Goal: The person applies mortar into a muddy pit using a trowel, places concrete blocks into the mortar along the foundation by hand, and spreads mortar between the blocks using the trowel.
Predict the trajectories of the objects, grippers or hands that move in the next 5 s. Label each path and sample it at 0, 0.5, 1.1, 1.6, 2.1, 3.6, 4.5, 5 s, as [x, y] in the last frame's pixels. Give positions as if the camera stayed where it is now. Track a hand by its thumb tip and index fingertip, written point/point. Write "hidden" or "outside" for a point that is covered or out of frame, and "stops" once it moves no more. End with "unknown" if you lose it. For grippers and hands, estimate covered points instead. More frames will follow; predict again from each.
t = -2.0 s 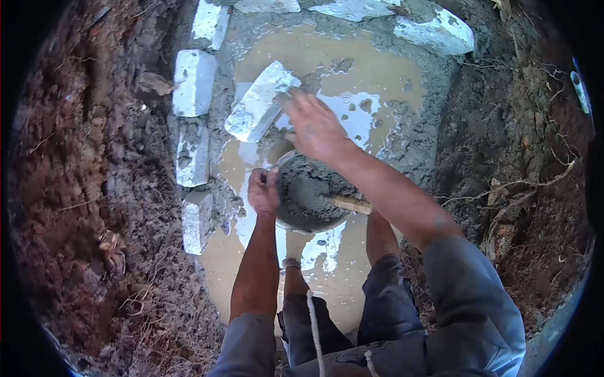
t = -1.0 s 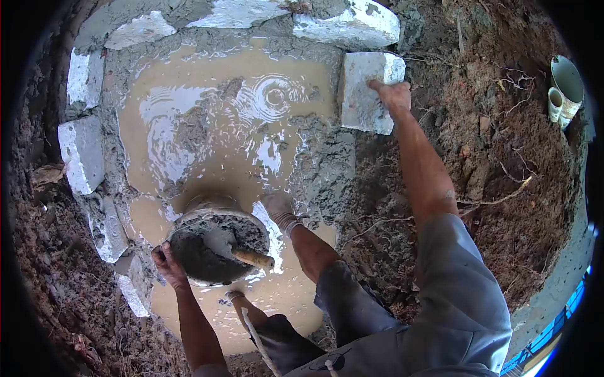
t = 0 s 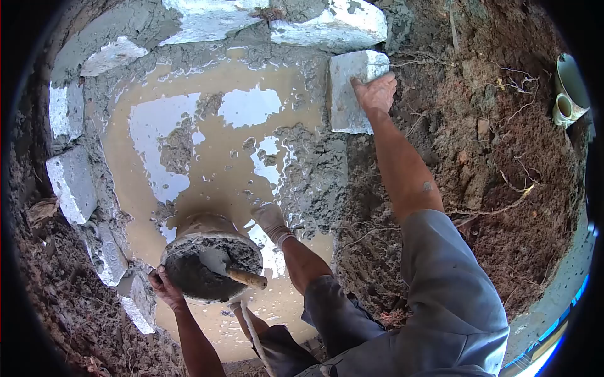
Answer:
left hand: [159, 269]/[162, 272] [160, 269]/[163, 272] [159, 283]/[142, 282] unknown
right hand: [353, 81]/[385, 77] [354, 81]/[386, 78] [369, 109]/[400, 99] [160, 341]/[173, 340] unknown

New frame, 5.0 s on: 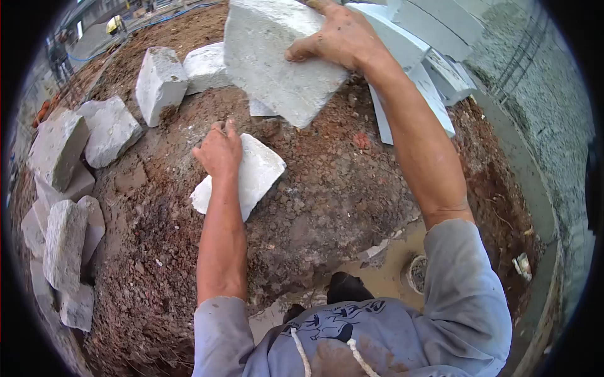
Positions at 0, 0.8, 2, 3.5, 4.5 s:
smooth-faced white concrete block: [281, 58] [456, 343] [466, 291] stops
left hand: [231, 123]/[220, 128] [231, 109]/[215, 109] [455, 286]/[451, 285] [462, 295]/[459, 289] [461, 295]/[458, 289]
right hand: [297, 54]/[315, 12] [444, 346]/[464, 341] [457, 298]/[466, 298] [469, 278]/[478, 276] [467, 277]/[476, 274]

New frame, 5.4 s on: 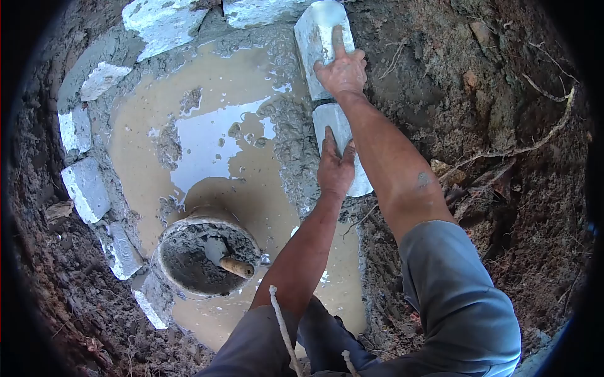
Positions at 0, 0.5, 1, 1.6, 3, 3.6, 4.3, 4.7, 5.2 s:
small white block fragment: hidden hidden hidden hidden hidden hidden hidden outside [319, 376]
left hand: [352, 143]/[327, 129] [360, 178]/[329, 165] [353, 184]/[330, 164] [314, 258]/[297, 238] unknown
right hand: [316, 64]/[338, 28] [332, 118]/[367, 82] [340, 158]/[355, 117] [327, 218]/[355, 186] unknown

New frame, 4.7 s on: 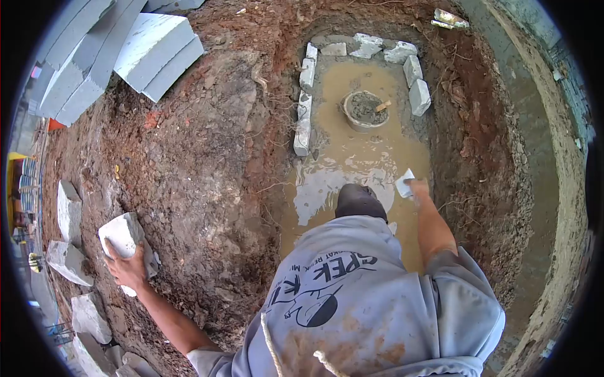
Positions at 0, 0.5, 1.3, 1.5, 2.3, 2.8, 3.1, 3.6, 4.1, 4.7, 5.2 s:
broad white concrete block: [127, 249] [197, 141] [345, 74] [339, 75] [324, 67] [346, 67] [357, 86] [354, 95] [355, 97] [348, 94] [352, 87]
small white block fragment: [406, 184] [416, 172] [410, 118] [385, 105] [297, 84] [297, 84] [297, 84] [294, 84] [294, 87] stops
left hand: [136, 247]/[104, 239] [182, 157]/[160, 156] [340, 65]/[332, 73] [333, 67]/[327, 75] [326, 60]/[308, 67] [341, 56]/[327, 62] [310, 86]/[297, 95] [298, 85]/[288, 100] [294, 87]/[288, 101] [294, 88]/[286, 100] [311, 92]/[311, 96]
right hand: [405, 182]/[414, 180] [417, 166]/[421, 169] [415, 102]/[417, 107] [386, 84]/[390, 89] [337, 50]/[340, 63] [348, 60]/[352, 66] [359, 77]/[361, 83] [356, 88]/[359, 92] [358, 92]/[360, 93] [351, 88]/[354, 89] [353, 78]/[356, 82]

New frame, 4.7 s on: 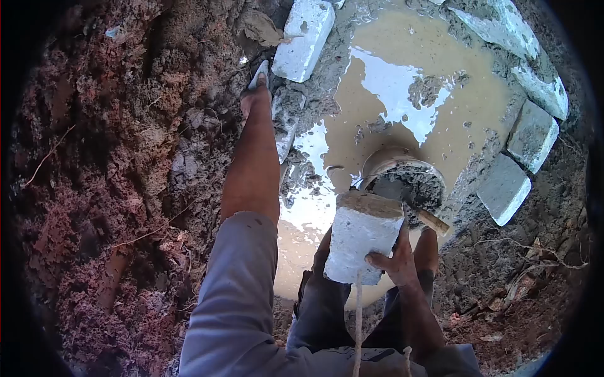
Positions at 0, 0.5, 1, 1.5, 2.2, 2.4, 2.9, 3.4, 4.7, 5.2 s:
broad white concrete block: [363, 238] [377, 244] [383, 244] [436, 247] [489, 205] [480, 192] [469, 186] stops
wooden-handled trowel: [419, 213] [419, 213] [419, 213] [419, 213] [419, 213] [419, 213] [419, 213] [433, 212] [409, 210] [421, 222]
round bucket of mortar: [404, 187] [404, 187] [404, 187] [404, 187] [404, 187] [404, 187] [404, 187] [420, 191] [416, 189] [412, 190]
left hand: [262, 74]/[244, 97] [278, 173]/[280, 175] [377, 251]/[363, 226] [460, 272]/[449, 246] [453, 246]/[439, 231] [427, 227]/[407, 208] [359, 192]/[347, 190] [384, 175]/[380, 174] [383, 153]/[387, 161] [377, 168]/[369, 153]
right hand: [370, 259]/[395, 209] [385, 274]/[406, 226] [397, 279]/[419, 237] [458, 278]/[494, 251] [498, 219]/[523, 203] [483, 203]/[509, 189] [465, 210]/[477, 197] [448, 232]/[447, 222] [410, 225]/[410, 214] [423, 241]/[423, 230]

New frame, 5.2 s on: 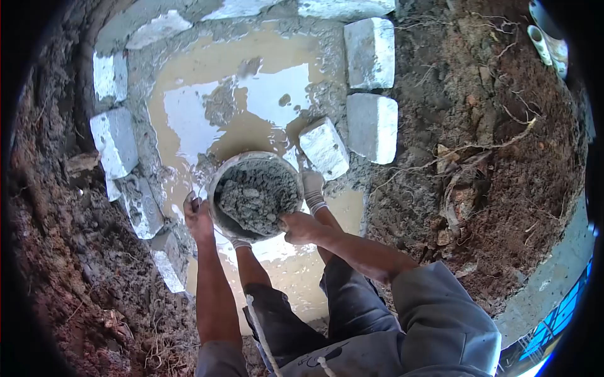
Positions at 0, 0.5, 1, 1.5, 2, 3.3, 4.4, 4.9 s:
wooden-handled trowel: [278, 219] [391, 163] [438, 62] [421, 36] [407, 77] [338, 65] [313, 57] [364, 59]
round bucket of mortar: [256, 196] [282, 169] stops
left hand: [205, 201]/[195, 193] [283, 78]/[274, 83] [390, 9]/[377, 21] [360, 1]/[358, 15] [345, 15]/[340, 27] [266, 61]/[260, 68] [256, 98]/[254, 100] [260, 68]/[261, 75]
right hand: [289, 235]/[285, 224] [394, 187]/[393, 181] [439, 62]/[429, 67] [426, 37]/[413, 47] [413, 80]/[400, 91] [333, 69]/[333, 74] [308, 58]/[308, 61] [363, 69]/[361, 73]

